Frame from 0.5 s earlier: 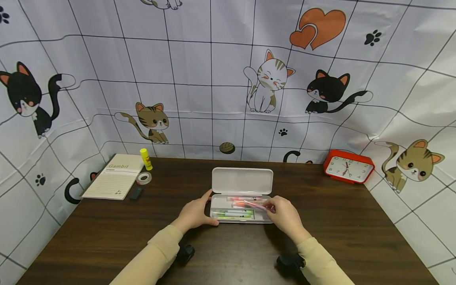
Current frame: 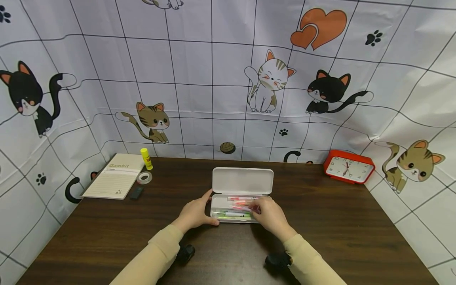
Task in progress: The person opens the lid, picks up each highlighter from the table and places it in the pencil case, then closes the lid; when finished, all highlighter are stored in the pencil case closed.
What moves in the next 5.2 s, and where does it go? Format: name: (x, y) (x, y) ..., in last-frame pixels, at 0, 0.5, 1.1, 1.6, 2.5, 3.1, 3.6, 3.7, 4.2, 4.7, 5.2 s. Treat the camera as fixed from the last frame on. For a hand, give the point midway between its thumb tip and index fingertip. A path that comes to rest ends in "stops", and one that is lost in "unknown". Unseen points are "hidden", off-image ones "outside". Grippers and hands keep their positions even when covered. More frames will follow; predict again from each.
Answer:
pink and purple highlighter: (244, 207) (233, 209) stops
right hand: (248, 209) (236, 209) (235, 209) (242, 206) (270, 199) (270, 196) (269, 196) (269, 196) (270, 193) stops

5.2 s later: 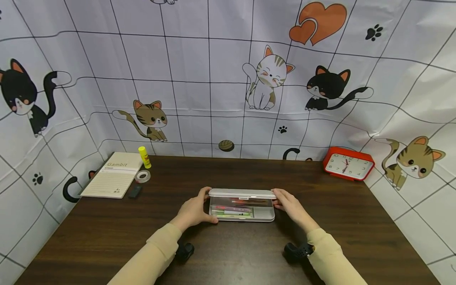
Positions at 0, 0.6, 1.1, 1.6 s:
right hand: (270, 190) (268, 201) stops

